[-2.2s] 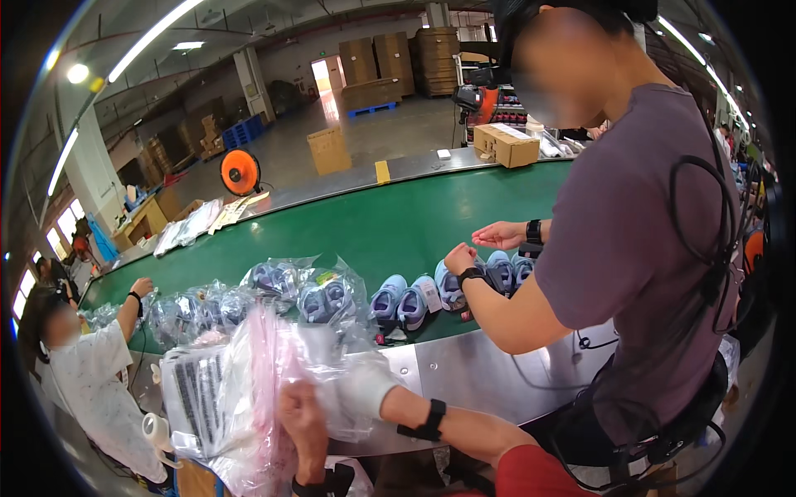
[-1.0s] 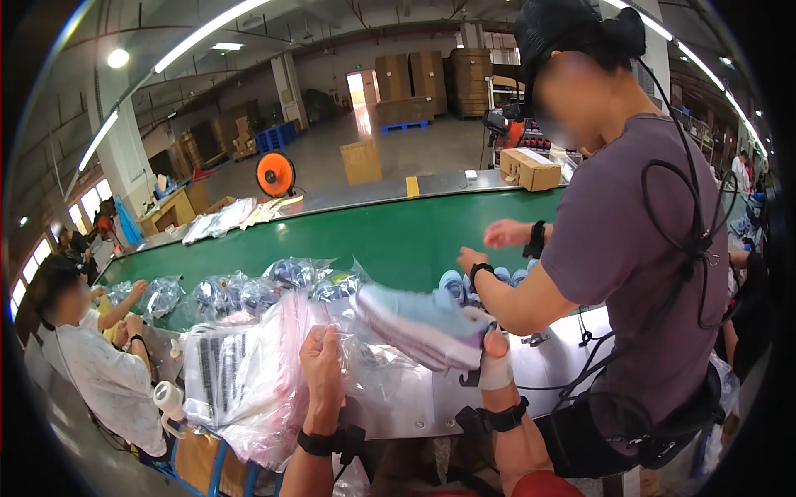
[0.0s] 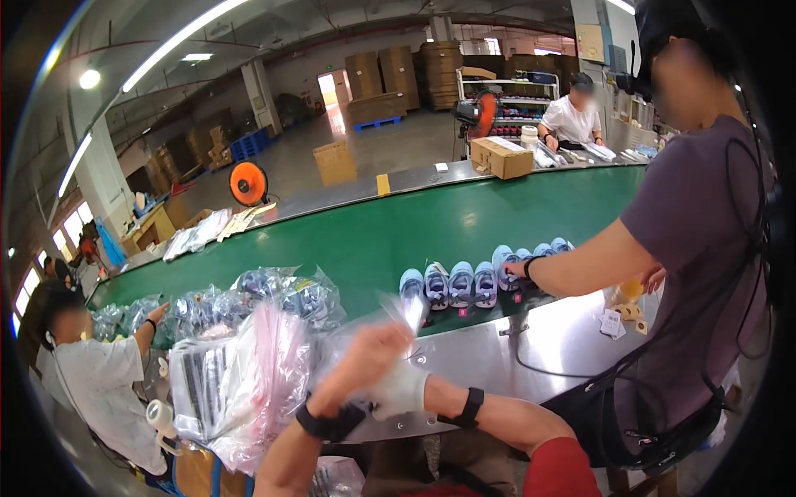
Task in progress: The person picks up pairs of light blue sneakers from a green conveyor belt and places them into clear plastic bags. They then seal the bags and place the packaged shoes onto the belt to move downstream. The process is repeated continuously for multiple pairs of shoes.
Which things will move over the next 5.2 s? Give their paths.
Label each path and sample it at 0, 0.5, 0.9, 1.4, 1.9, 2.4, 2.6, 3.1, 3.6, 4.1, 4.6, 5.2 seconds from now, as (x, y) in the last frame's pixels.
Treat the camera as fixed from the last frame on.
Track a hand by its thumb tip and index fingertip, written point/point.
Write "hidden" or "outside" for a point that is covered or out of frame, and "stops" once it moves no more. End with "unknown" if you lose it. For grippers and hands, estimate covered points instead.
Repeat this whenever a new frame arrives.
pair of light blue sneakers: (352, 357) (355, 325) (349, 298) (339, 290) stops
pair of light blue sneakers: (424, 288) (424, 288) (424, 288) (424, 288) (424, 288) (424, 288) (424, 288) (394, 288) (393, 297) (406, 255) (488, 263) (386, 346)
clear plastic bag: (363, 342) (353, 320) (349, 295) (340, 287) stops
clear plastic bag: hidden hidden (331, 302) (354, 344) (376, 344) (381, 354) (351, 340) (354, 340) (363, 355) (373, 348) (391, 350) (378, 315)
left hand: (404, 341)/(409, 342) (358, 346)/(357, 354) (346, 329)/(342, 338) (349, 349)/(356, 350) (365, 353)/(372, 361) (396, 404)/(394, 410) (319, 357)/(322, 366) (316, 374)/(314, 370) (328, 373)/(327, 373) (323, 352)/(324, 359) (320, 302)/(323, 302) (382, 291)/(385, 291)
right hand: (372, 415)/(360, 402) (345, 345)/(347, 325) (336, 303)/(341, 296) (367, 382)/(362, 377) (389, 388)/(386, 370) (380, 366)/(380, 362) (362, 376)/(363, 375) (374, 318)/(386, 308) (405, 333)/(408, 317) (435, 266)/(423, 270) (568, 264)/(525, 245) (398, 405)/(401, 391)

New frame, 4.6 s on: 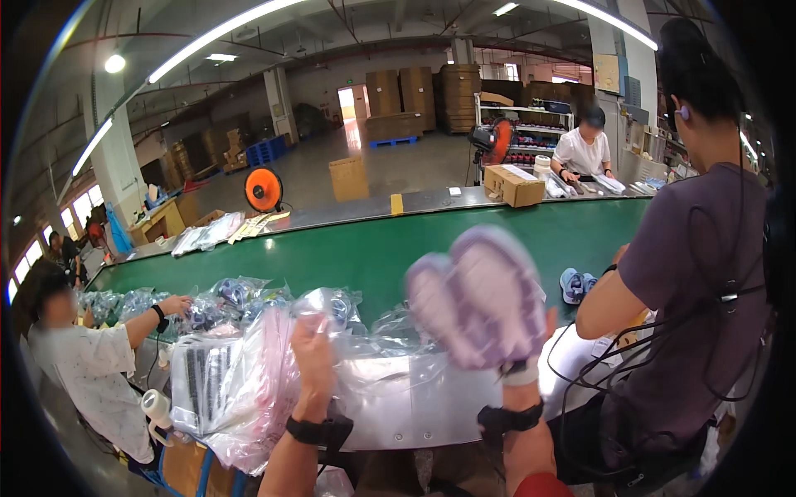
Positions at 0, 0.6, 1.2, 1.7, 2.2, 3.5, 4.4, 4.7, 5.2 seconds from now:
pair of light blue sneakers: (476, 298) (378, 363) (382, 333) (348, 296) stops
pair of light blue sneakers: (398, 327) (398, 327) (398, 327) (398, 327) (398, 327) (392, 299) (443, 284) (428, 354) (404, 352)
clear plastic bag: (383, 367) (373, 334) (381, 330) (350, 293) stops
clear plastic bag: hidden hidden hidden (334, 363) (370, 372) (367, 359) (400, 375) (410, 370) (418, 336)
left hand: (323, 316)/(326, 316) (381, 312)/(384, 313) (406, 369)/(402, 372) (315, 358)/(322, 363) (316, 349)/(323, 352) (317, 371)/(320, 383) (336, 360)/(337, 367) (360, 335)/(363, 343) (464, 352)/(455, 355)
right hand: (553, 304)/(514, 284) (385, 417)/(390, 405) (368, 361)/(370, 350) (346, 355)/(346, 344) (425, 360)/(427, 359) (380, 328)/(395, 317) (470, 287)/(452, 289) (451, 379)/(453, 370) (402, 416)/(396, 403)

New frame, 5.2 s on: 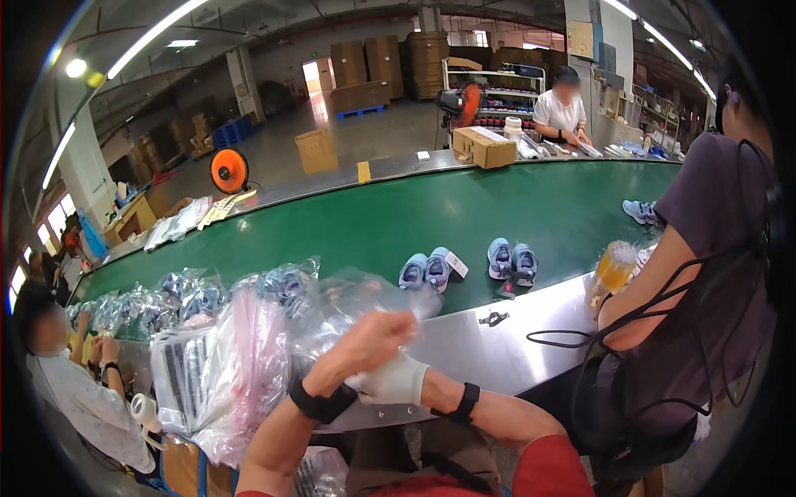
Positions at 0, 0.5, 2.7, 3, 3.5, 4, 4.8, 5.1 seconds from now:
pair of light blue sneakers: (348, 333) (364, 362) (344, 256) stops
pair of light blue sneakers: (425, 270) (425, 270) (425, 270) (404, 267) (423, 264) (429, 327) (403, 335) (399, 306)
clear plastic bag: (358, 317) (368, 348) (348, 253) stops
clear plastic bag: hidden hidden (356, 330) (392, 324) (389, 334) (420, 353) (421, 320) (409, 294)
left hand: (413, 330)/(404, 333) (417, 403)/(410, 402) (301, 350)/(307, 356) (340, 359)/(343, 370) (329, 352)/(334, 361) (369, 314)/(372, 320) (427, 337)/(426, 339) (458, 351)/(455, 354)
right hand: (360, 396)/(353, 383) (357, 361)/(353, 350) (386, 321)/(382, 314) (381, 298)/(398, 285) (418, 281)/(423, 280) (430, 364)/(440, 350) (384, 342)/(378, 341) (390, 323)/(390, 323)

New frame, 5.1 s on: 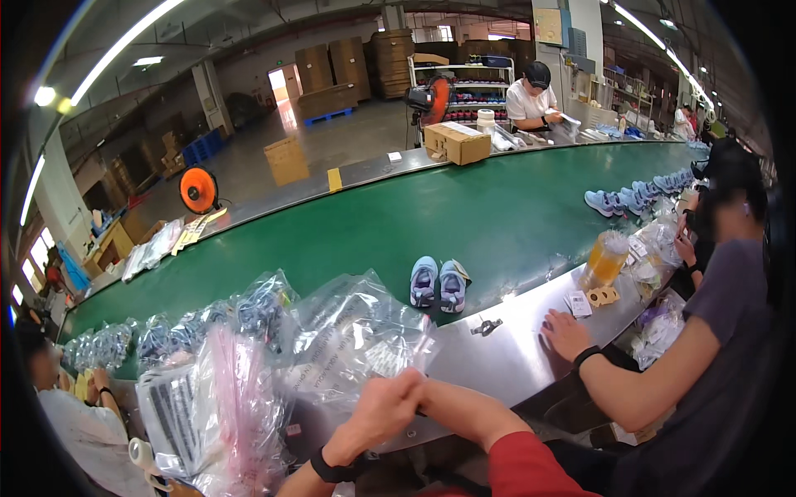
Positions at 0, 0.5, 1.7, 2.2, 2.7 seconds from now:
pair of light blue sneakers: (354, 342) (320, 290) stops
clear plastic bag: (354, 338) (322, 290) stops
clear plastic bag: hidden (310, 348) (362, 393) (335, 379) (344, 387)
left hand: (419, 386)/(416, 389) (310, 365)/(319, 371) (401, 446)/(391, 438) (317, 390)/(315, 387) (333, 404)/(330, 394)
right hand: (354, 351)/(355, 351) (330, 330)/(336, 325) (325, 349)/(327, 320) (386, 322)/(391, 302) (405, 354)/(405, 354)

